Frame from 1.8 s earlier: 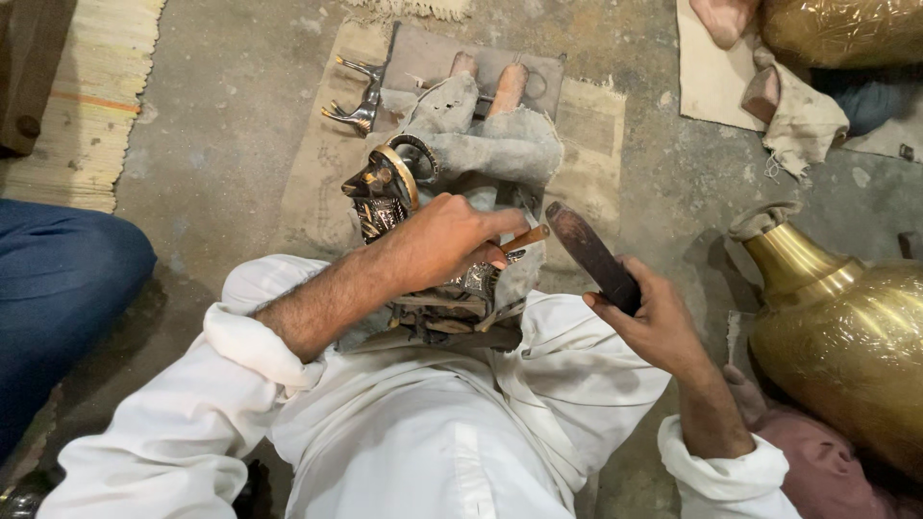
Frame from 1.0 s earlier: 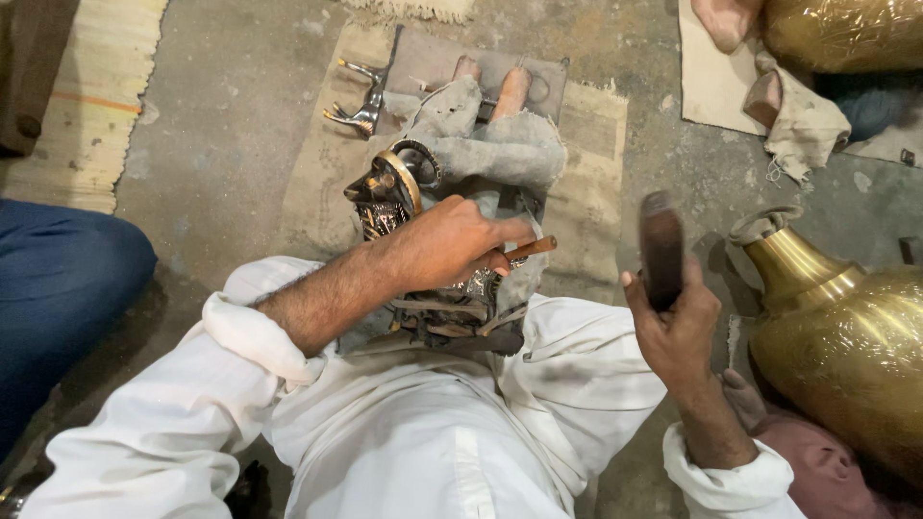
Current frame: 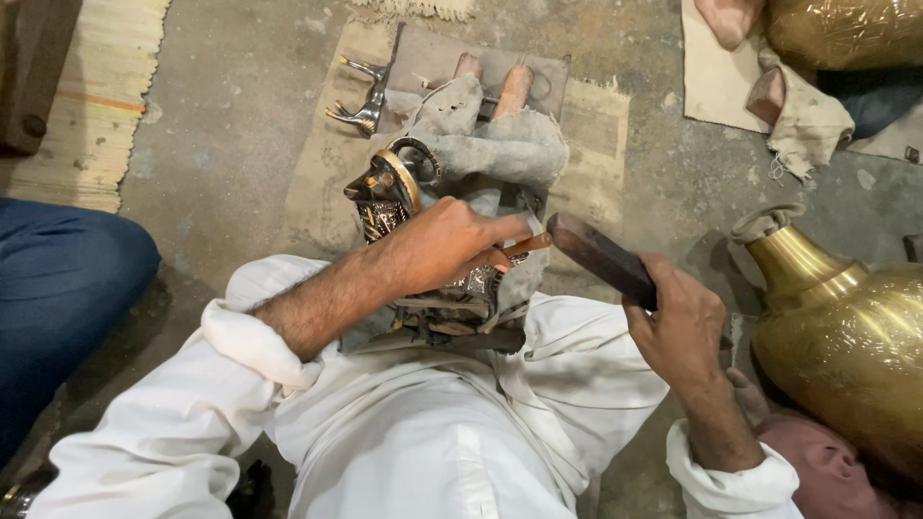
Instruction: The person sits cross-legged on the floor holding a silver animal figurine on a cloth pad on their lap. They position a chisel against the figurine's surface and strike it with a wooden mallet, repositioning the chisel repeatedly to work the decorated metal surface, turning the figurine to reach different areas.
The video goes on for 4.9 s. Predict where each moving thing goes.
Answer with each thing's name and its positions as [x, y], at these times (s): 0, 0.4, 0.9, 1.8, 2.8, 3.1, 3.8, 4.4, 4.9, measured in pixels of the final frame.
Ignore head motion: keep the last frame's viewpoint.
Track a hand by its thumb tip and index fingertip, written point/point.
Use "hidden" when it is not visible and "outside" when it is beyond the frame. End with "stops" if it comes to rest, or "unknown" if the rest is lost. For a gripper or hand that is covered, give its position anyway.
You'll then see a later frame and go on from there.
dark wooden mallet stick: [611, 265] [632, 261] [639, 264] [657, 274] [596, 313] [596, 300] [615, 247] [652, 208] [632, 210]
small orange-brown chisel: [521, 248] [515, 252] [521, 253] [521, 258] [524, 221] [531, 216] [524, 229] stops
left hand: [510, 266]/[520, 235] [498, 269]/[521, 234] [507, 268]/[523, 238] [497, 268]/[526, 245] [517, 245]/[519, 210] [525, 247]/[527, 206] [518, 258]/[515, 220] stops
right hand: [630, 291]/[638, 259] [625, 276]/[647, 248] [638, 281]/[656, 252] [640, 291]/[661, 260] [589, 306]/[571, 298] [583, 308]/[573, 293] [617, 263]/[624, 232] [628, 250]/[649, 226] [631, 245]/[643, 212]

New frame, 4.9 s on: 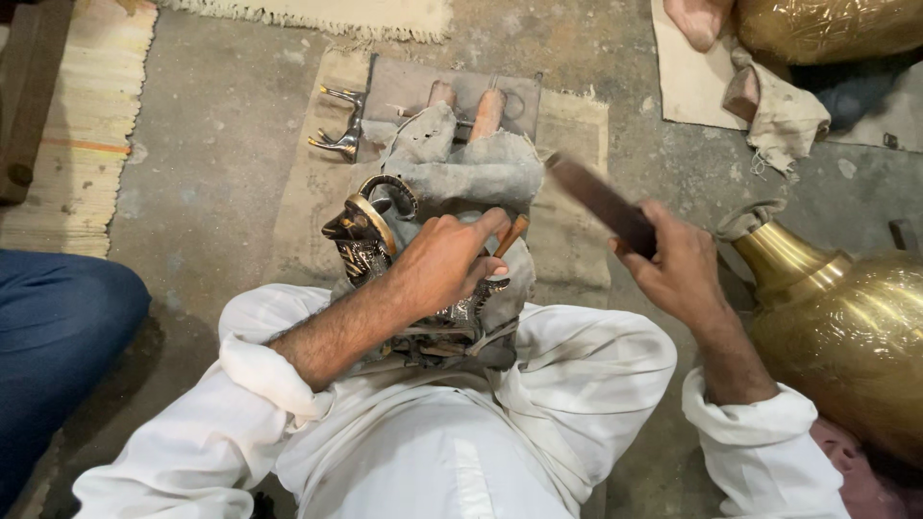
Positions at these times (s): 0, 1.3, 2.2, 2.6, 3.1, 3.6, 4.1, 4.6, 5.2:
dark wooden mallet stick: [617, 216] [597, 246] [597, 227] [631, 206] [634, 211] [638, 204] [585, 228] [584, 234] [625, 212]
small orange-brown chisel: [508, 239] [511, 248] [502, 241] [502, 245] [505, 251] [489, 245] [495, 243] stops
left hand: [505, 267]/[499, 230] [506, 275]/[507, 238] [501, 267]/[494, 232] [500, 270]/[500, 233] [501, 275]/[500, 242] [492, 269]/[481, 237] [493, 265]/[482, 237] [490, 268]/[487, 237] [494, 273]/[491, 240]
right hand: [619, 251]/[628, 218] [609, 270]/[618, 248] [590, 245]/[603, 233] [592, 249]/[613, 232] [597, 255]/[611, 246] [594, 240]/[611, 227] [593, 242]/[609, 220] [592, 246]/[609, 231] [596, 245]/[613, 242]

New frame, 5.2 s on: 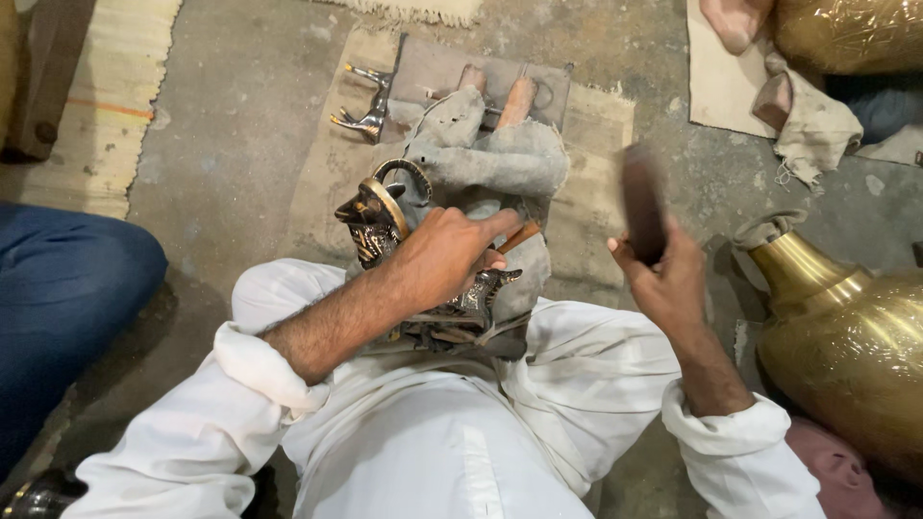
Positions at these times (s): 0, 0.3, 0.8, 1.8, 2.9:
dark wooden mallet stick: [645, 213] [599, 238] [629, 173] [602, 235] [614, 245]
left hand: [508, 264]/[507, 231] [497, 263]/[496, 231] [485, 253]/[487, 223] [493, 264]/[492, 234] [485, 269]/[504, 238]
right hand: [612, 244]/[629, 243] [620, 253]/[625, 239] [606, 223]/[621, 202] [617, 244]/[630, 233] [616, 253]/[636, 241]

